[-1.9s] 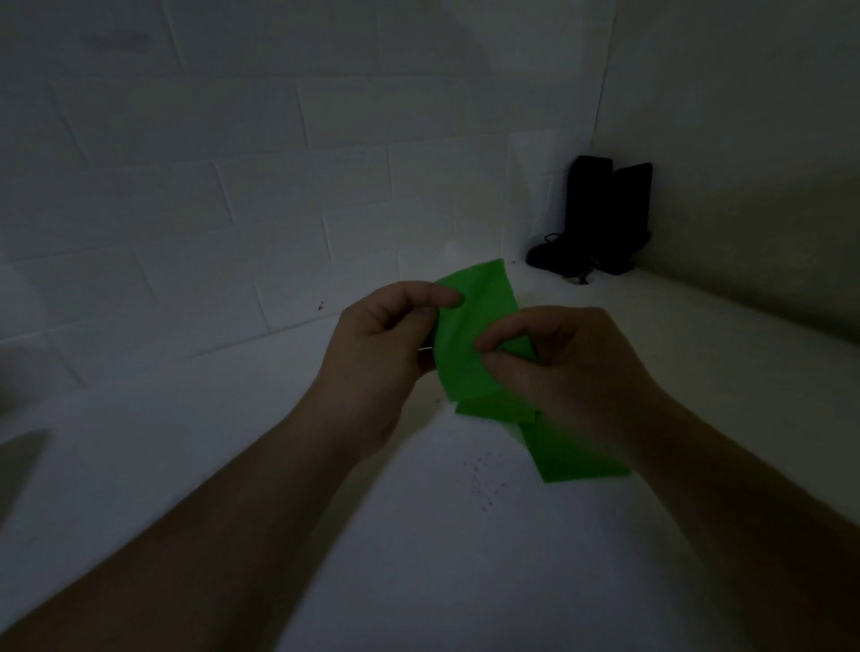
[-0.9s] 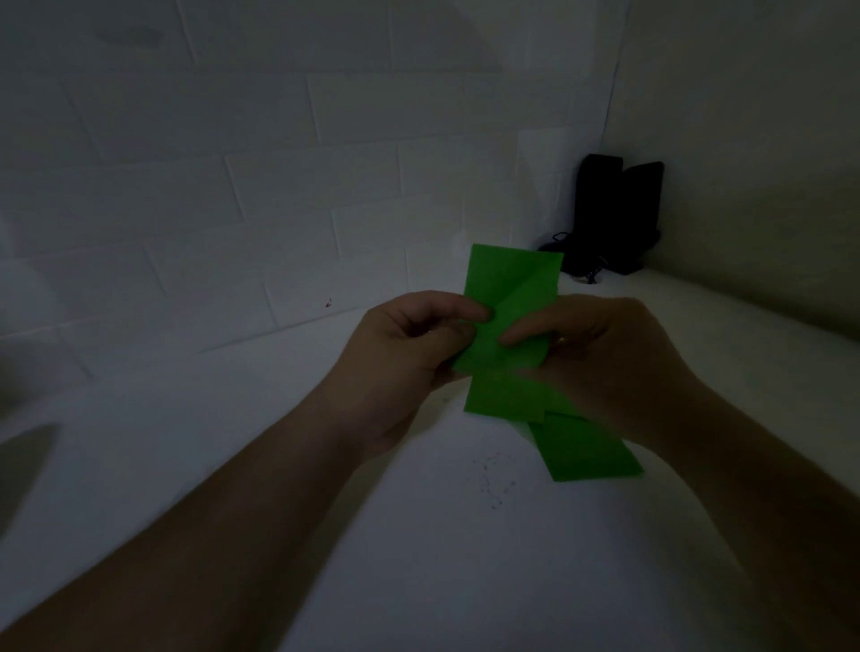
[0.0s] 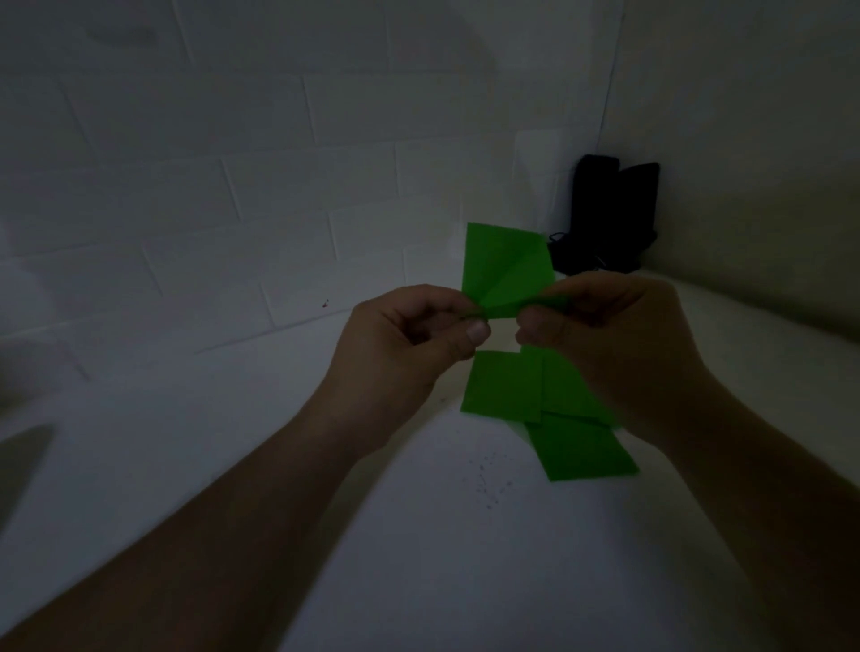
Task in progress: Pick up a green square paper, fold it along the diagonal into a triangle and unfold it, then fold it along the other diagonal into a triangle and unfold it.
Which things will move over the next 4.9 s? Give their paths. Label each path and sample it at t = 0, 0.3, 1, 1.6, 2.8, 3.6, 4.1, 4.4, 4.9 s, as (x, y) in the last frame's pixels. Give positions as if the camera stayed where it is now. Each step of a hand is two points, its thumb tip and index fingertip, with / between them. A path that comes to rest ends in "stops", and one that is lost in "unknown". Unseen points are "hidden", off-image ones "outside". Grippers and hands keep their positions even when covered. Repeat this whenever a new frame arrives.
green square paper: (508, 273) (513, 275) (502, 282) (518, 286) (517, 302) (529, 297) (518, 299) (505, 326) (499, 389)
left hand: (481, 332)/(475, 314) (476, 322)/(475, 307) (471, 318)/(439, 282) (486, 324)/(458, 284) (480, 348)/(453, 334) (484, 344)/(478, 307) (472, 336)/(454, 290) (468, 354)/(459, 290) (480, 343)/(466, 282)
right hand: (525, 320)/(527, 307) (514, 323)/(516, 318) (519, 318)/(550, 273) (494, 334)/(539, 262) (497, 346)/(502, 338) (506, 330)/(510, 319) (494, 333)/(497, 315) (492, 348)/(510, 277) (487, 352)/(493, 315)

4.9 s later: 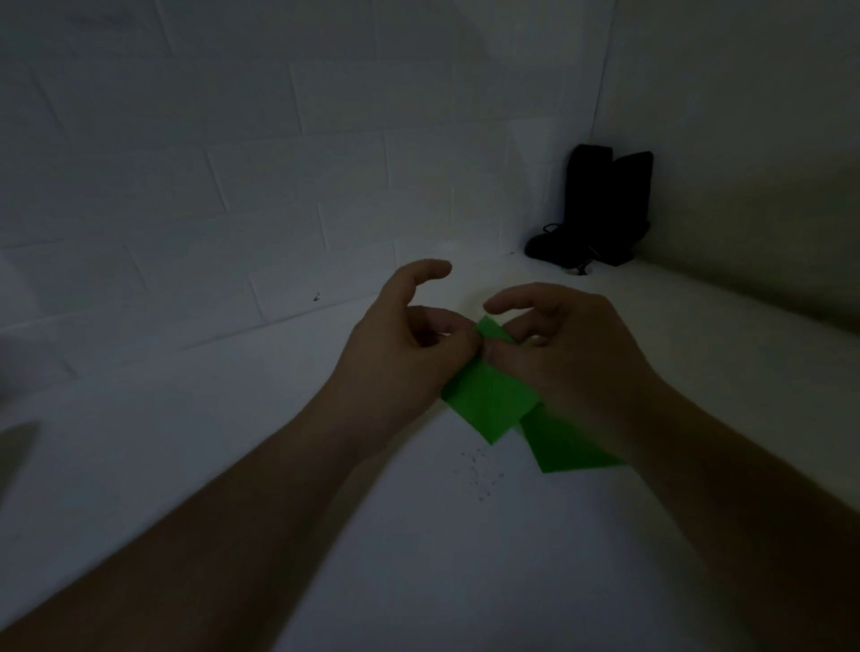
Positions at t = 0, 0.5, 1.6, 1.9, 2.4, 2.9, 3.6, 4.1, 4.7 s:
green square paper: (490, 380) (466, 363) (455, 377) (462, 378) (451, 367) (456, 375) (465, 378) (462, 375) (472, 370)
left hand: (471, 334)/(457, 273) (456, 324)/(469, 314) (477, 358)/(480, 295) (484, 376)/(480, 285) (473, 349)/(471, 324) (480, 354)/(478, 333) (488, 363)/(486, 334) (476, 358)/(477, 328) (470, 376)/(482, 309)
right hand: (478, 344)/(484, 306) (502, 343)/(478, 296) (473, 359)/(483, 360) (483, 351)/(494, 349) (501, 340)/(497, 326) (493, 360)/(491, 338) (499, 346)/(504, 341) (502, 335)/(506, 301) (493, 353)/(496, 291)

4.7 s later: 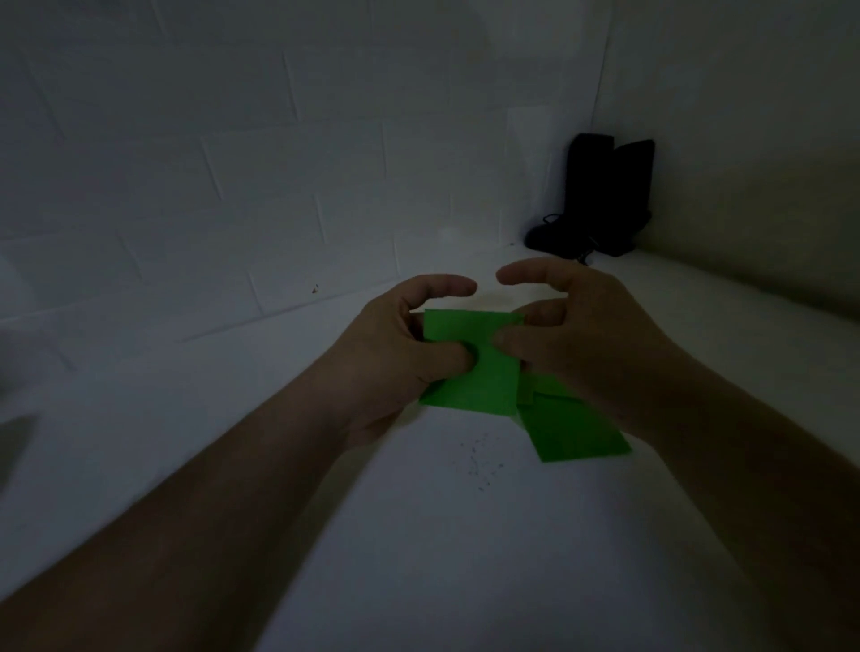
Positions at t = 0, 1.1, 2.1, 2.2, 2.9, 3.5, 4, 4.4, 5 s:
green square paper: (472, 360) (461, 357) (464, 362) (468, 361) (456, 360) (459, 365) (456, 369) (458, 351) (471, 341)
left hand: (469, 366)/(481, 298) (473, 352)/(481, 312) (480, 343)/(469, 288) (480, 346)/(467, 289) (469, 346)/(466, 302) (471, 351)/(452, 292) (474, 356)/(462, 303) (463, 348)/(484, 337) (456, 325)/(469, 310)
right hand: (492, 343)/(495, 280) (499, 334)/(498, 311) (498, 341)/(497, 286) (499, 339)/(501, 286) (495, 350)/(477, 334) (502, 353)/(476, 344) (491, 361)/(482, 347) (489, 337)/(492, 327) (499, 321)/(512, 306)

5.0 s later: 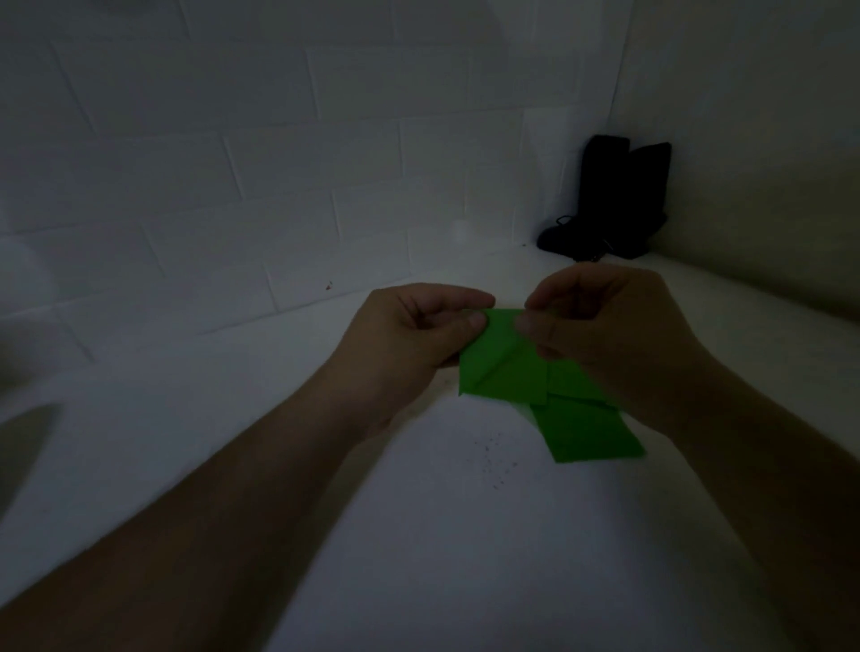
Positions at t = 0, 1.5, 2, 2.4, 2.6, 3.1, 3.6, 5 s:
green square paper: (488, 340) (483, 358) (496, 326) (489, 284) (490, 285) (481, 286) (487, 285) (483, 291)
left hand: (472, 324)/(486, 309) (474, 329)/(486, 319) (490, 338)/(469, 267) (500, 330)/(486, 283) (496, 329)/(492, 290) (475, 318)/(470, 309) (433, 290)/(430, 267) (484, 316)/(470, 275)
right hand: (516, 321)/(529, 306) (517, 364)/(501, 336) (518, 344)/(515, 303) (511, 315)/(517, 279) (514, 316)/(515, 281) (502, 331)/(508, 285) (511, 325)/(518, 275) (510, 333)/(520, 265)

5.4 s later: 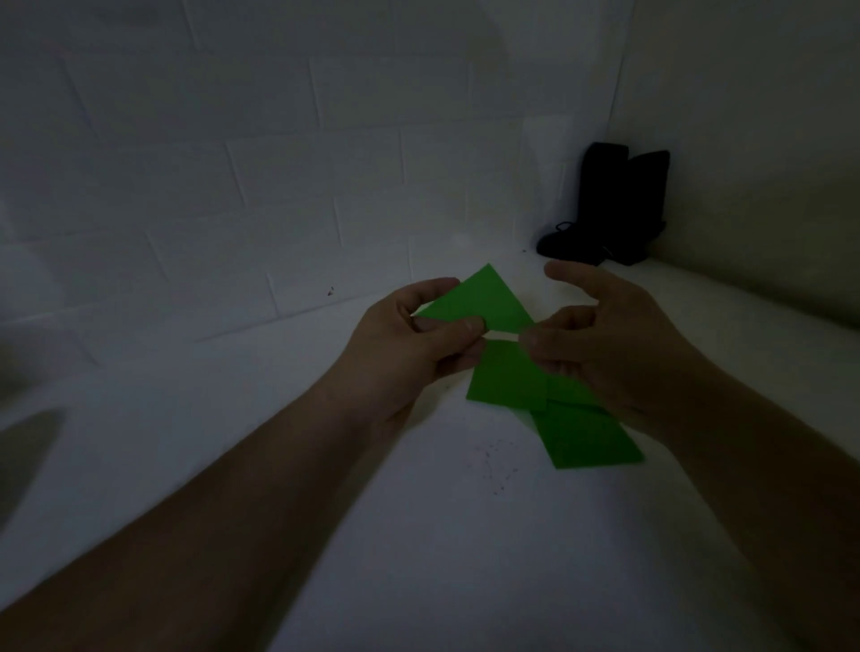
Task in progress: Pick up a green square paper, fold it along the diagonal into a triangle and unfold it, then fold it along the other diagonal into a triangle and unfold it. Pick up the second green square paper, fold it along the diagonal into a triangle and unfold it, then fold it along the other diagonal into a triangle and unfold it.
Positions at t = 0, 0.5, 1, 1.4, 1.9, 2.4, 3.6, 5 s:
green square paper: (482, 302) (507, 317) (513, 314) (509, 315) (511, 307) (583, 301) hidden (606, 299)
green square paper: (508, 375) (508, 375) (508, 375) (508, 375) (508, 375) (512, 372) (490, 347) (490, 392)
left hand: (475, 327)/(467, 293) (457, 341)/(448, 319) (456, 342)/(447, 318) (449, 339)/(441, 314) (454, 332)/(440, 305) (525, 399)/(521, 361) (448, 298)/(466, 318) (483, 355)/(473, 285)
right hand: (524, 345)/(542, 269) (545, 354)/(552, 289) (552, 347)/(559, 293) (547, 347)/(568, 296) (553, 339)/(575, 288) (625, 312)/(669, 276) (537, 288)/(521, 282) (514, 366)/(492, 327)

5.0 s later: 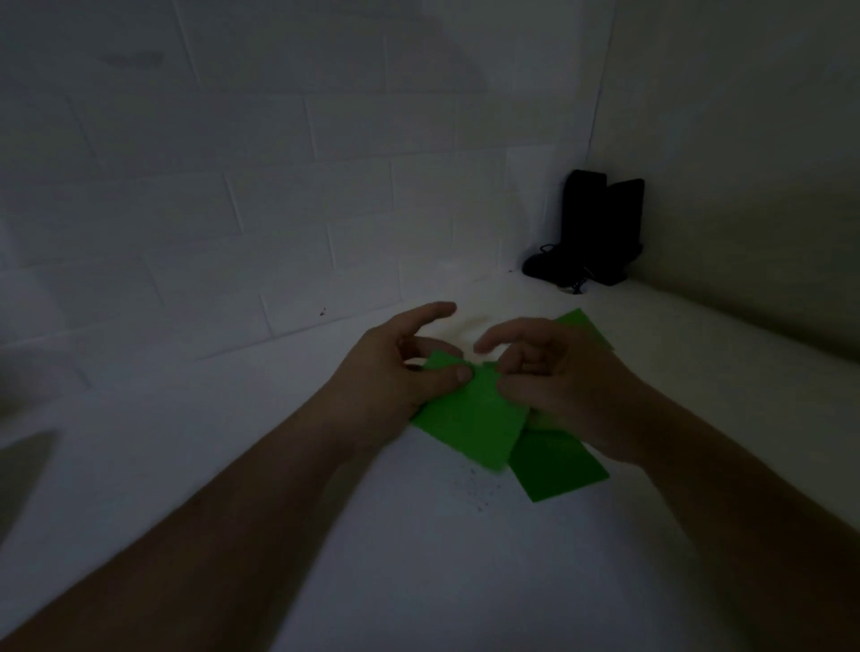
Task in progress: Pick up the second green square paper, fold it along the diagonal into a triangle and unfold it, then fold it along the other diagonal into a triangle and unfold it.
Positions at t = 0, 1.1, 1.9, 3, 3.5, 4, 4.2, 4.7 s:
green square paper: (474, 411) (484, 351) (490, 349) (496, 372) (500, 376) (502, 378) (501, 373) (501, 370)
left hand: (467, 376)/(458, 309) (445, 340)/(444, 281) (436, 394)/(475, 298) (461, 365)/(468, 326) (454, 340)/(460, 330) (448, 345)/(453, 335) (446, 337)/(451, 328) (466, 357)/(466, 331)
right hand: (497, 386)/(475, 350) (474, 393)/(462, 376) (481, 358)/(493, 364) (498, 369)/(498, 338) (499, 351)/(498, 341) (483, 363)/(485, 340) (494, 363)/(493, 340) (503, 352)/(502, 330)

